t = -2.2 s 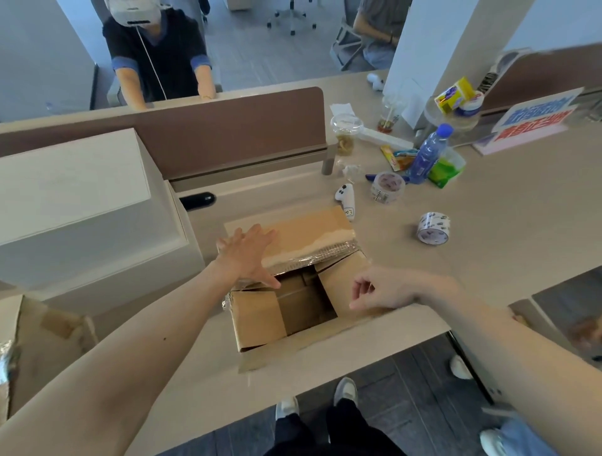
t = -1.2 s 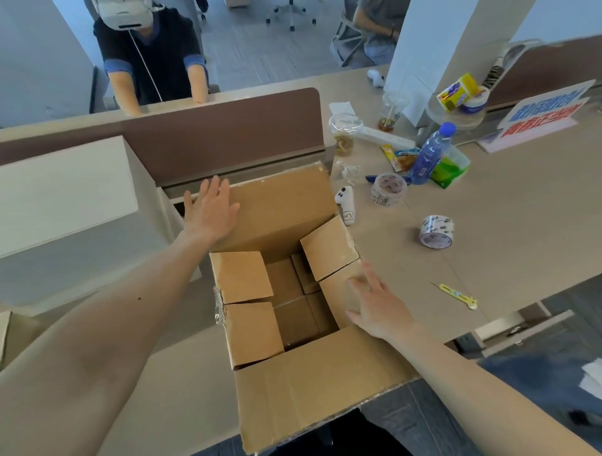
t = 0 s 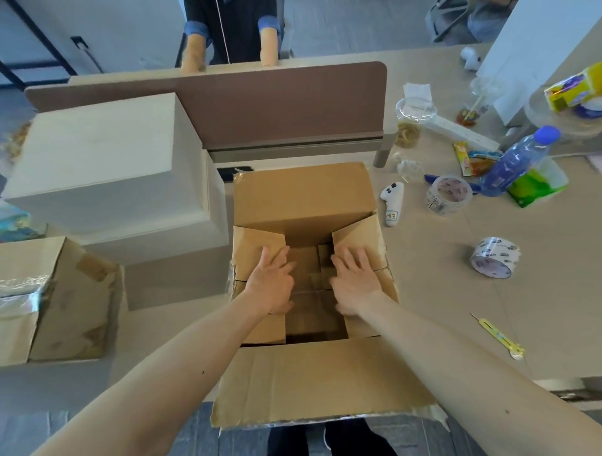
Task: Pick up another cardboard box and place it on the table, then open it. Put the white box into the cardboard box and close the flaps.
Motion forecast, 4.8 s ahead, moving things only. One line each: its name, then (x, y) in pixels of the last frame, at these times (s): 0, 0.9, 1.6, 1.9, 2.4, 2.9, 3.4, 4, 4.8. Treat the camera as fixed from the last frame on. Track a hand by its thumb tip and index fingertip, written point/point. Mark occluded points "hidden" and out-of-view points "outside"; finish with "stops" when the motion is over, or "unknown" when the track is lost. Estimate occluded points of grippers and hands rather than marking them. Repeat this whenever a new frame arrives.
brown cardboard box: (312, 296) (313, 286) (314, 286) (325, 285) (334, 279) stops
white box: (108, 165) (108, 165) (108, 165) (108, 165) (108, 165) (108, 165) (106, 158) (98, 151) (280, 208)
left hand: (294, 303)/(284, 287) (234, 259)/(235, 255) (245, 268)/(232, 256) (261, 266)/(244, 253) (172, 213)/(158, 209) (60, 166)/(43, 158) (66, 151)/(48, 135) (58, 153)/(29, 129) (234, 213)/(191, 162)
right hand: (336, 303)/(333, 284) (373, 271)/(369, 250) (391, 285)/(391, 247) (404, 278)/(406, 246) (291, 215)/(298, 185) (149, 157)/(173, 136) (136, 150)/(162, 124) (130, 144)/(155, 109) (340, 210)/(380, 157)

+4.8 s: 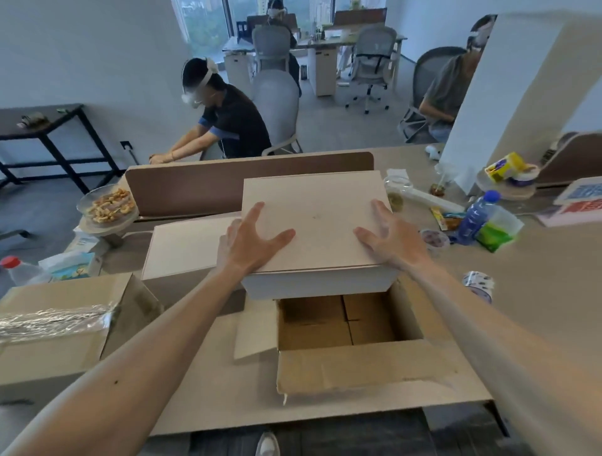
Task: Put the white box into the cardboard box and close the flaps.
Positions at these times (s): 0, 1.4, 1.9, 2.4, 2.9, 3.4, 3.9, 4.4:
brown cardboard box: (346, 337) (346, 337) (346, 337) (343, 323) (347, 331) (338, 323) (335, 321) (333, 320)
white box: (316, 228) (348, 299) (348, 312) stops
left hand: (291, 227)/(261, 201) (326, 302)/(295, 276) (312, 320)/(294, 302) (278, 306)/(264, 301) (279, 295)/(246, 301) (250, 270)/(246, 278) (317, 274)/(296, 265) (310, 308)/(299, 287)
right hand: (355, 226)/(376, 198) (384, 301)/(398, 275) (378, 326)/(380, 302) (404, 304)/(401, 295) (408, 290)/(425, 289) (432, 282)/(447, 289) (393, 270)/(388, 255) (389, 309)/(378, 289)

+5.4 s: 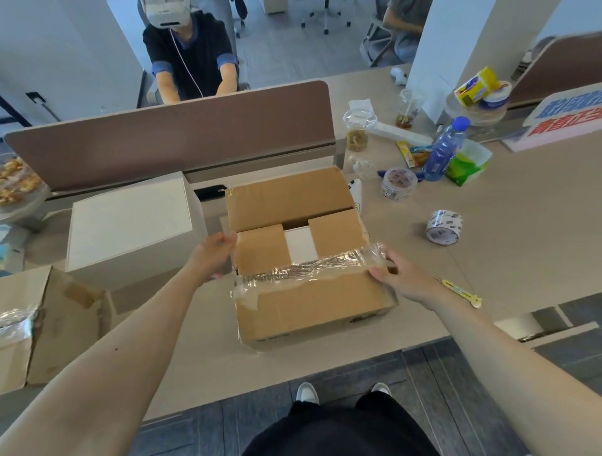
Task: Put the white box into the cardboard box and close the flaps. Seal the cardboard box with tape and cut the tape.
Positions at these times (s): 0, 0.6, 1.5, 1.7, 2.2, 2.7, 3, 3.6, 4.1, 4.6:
brown cardboard box: (306, 273) (304, 268) (344, 270) (353, 269) (346, 266) (350, 268) (349, 268) (353, 268) (347, 266) (354, 267)
white printed tape roll: (444, 228) (444, 228) (444, 228) (444, 228) (444, 228) (441, 232) (442, 233) (444, 237) (447, 219) (379, 247)
left hand: (234, 232)/(230, 246) (213, 199)/(236, 211) (311, 257)/(301, 243) (326, 247)/(319, 242) (377, 238)/(363, 246) (378, 237)/(366, 248) (377, 237)/(365, 249) (380, 235)/(367, 247) (380, 240)/(365, 245) (345, 235)/(344, 237)
right hand: (366, 268)/(370, 252) (359, 263)/(373, 246) (398, 261)/(409, 243) (402, 260)/(413, 243) (426, 234)/(427, 243) (430, 213)/(432, 209) (427, 219)/(439, 221) (429, 229)/(433, 233) (432, 208)/(428, 208) (359, 243)/(351, 235)

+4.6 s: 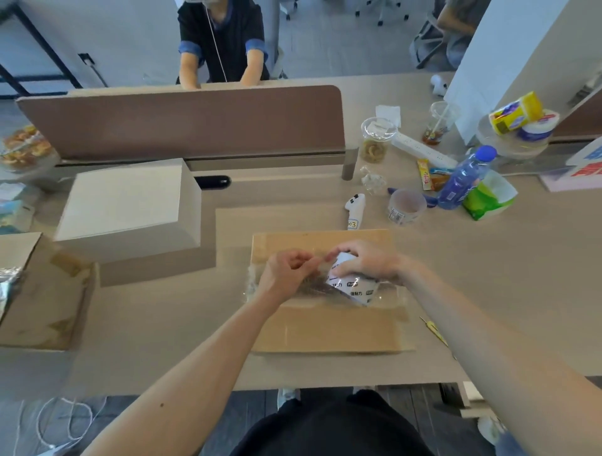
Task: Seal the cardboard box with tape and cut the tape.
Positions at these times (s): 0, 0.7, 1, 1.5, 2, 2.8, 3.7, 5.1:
white printed tape roll: (354, 279) (302, 283) (293, 283) (279, 283) (276, 283) (276, 281) (315, 280) (348, 280)
left hand: (319, 260)/(317, 261) (258, 270)/(259, 279) (243, 272)/(244, 281) (239, 280)/(240, 289) (256, 282)/(252, 292) (274, 306)/(273, 257) (265, 262)/(273, 255) (298, 262)/(294, 245)
right hand: (329, 273)/(326, 261) (278, 277)/(283, 261) (264, 278)/(286, 273) (244, 275)/(275, 274) (244, 274)/(273, 271) (254, 267)/(275, 276) (296, 266)/(317, 278) (333, 267)/(367, 274)

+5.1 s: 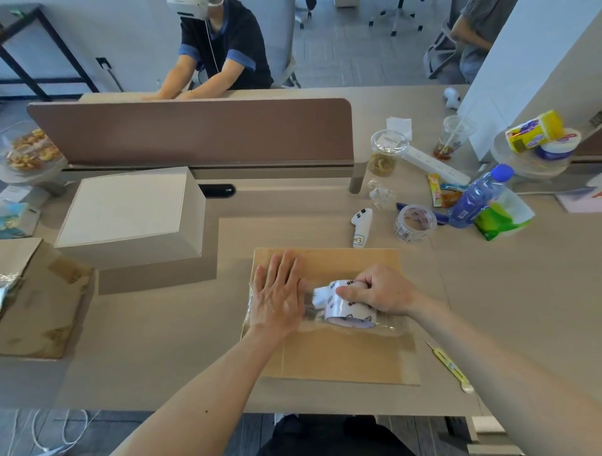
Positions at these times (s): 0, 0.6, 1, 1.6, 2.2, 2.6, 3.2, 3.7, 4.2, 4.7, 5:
brown cardboard box: (329, 315) (331, 316) (334, 316) (337, 317) (339, 317) (340, 315) (340, 313) (339, 312) (352, 318) (352, 316) (354, 311)
white printed tape roll: (351, 304) (357, 305) (366, 306) (388, 306) (417, 307) (432, 310) (432, 316) (413, 314) stops
yellow utility knife: (451, 368) (451, 368) (451, 368) (451, 368) (451, 368) (451, 368) (451, 368) (451, 368) (451, 368) (443, 350) (472, 343)
left hand: (300, 281)/(296, 261) (318, 279)/(306, 257) (316, 280)/(306, 257) (340, 282)/(325, 259) (356, 288)/(329, 258) (358, 289)/(329, 258) (368, 297)/(330, 257) (360, 292)/(337, 259) (413, 288)/(405, 273) (420, 304)/(397, 284) (432, 290)/(408, 279)
right hand: (336, 290)/(371, 299) (346, 290)/(372, 304) (359, 297)/(391, 302) (393, 296)/(418, 309) (423, 294)/(432, 310) (424, 296)/(455, 306) (414, 307)/(446, 313) (407, 308)/(423, 308) (445, 339)/(455, 342) (449, 353)/(447, 352) (467, 343)/(473, 352)

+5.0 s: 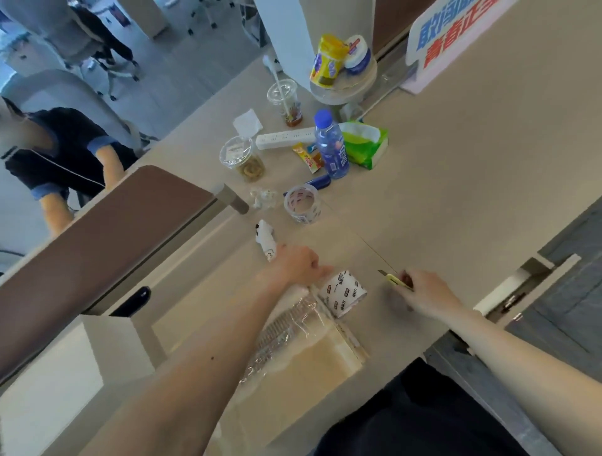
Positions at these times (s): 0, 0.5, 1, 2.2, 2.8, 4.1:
white printed tape roll: (342, 292) (345, 294) (360, 281) (367, 277) stops
yellow utility knife: (397, 281) (366, 315) (347, 314) (332, 298) (343, 313) (346, 323)
left hand: (334, 266)/(309, 274) (348, 287)/(336, 284) (350, 286)/(339, 273) (339, 279)/(340, 274) (344, 289)/(340, 277) (346, 288)/(343, 275)
right hand: (393, 284)/(400, 290) (366, 317)/(369, 318) (350, 319)/(352, 319) (342, 299)/(343, 301) (354, 316)/(357, 316) (354, 324)/(357, 324)

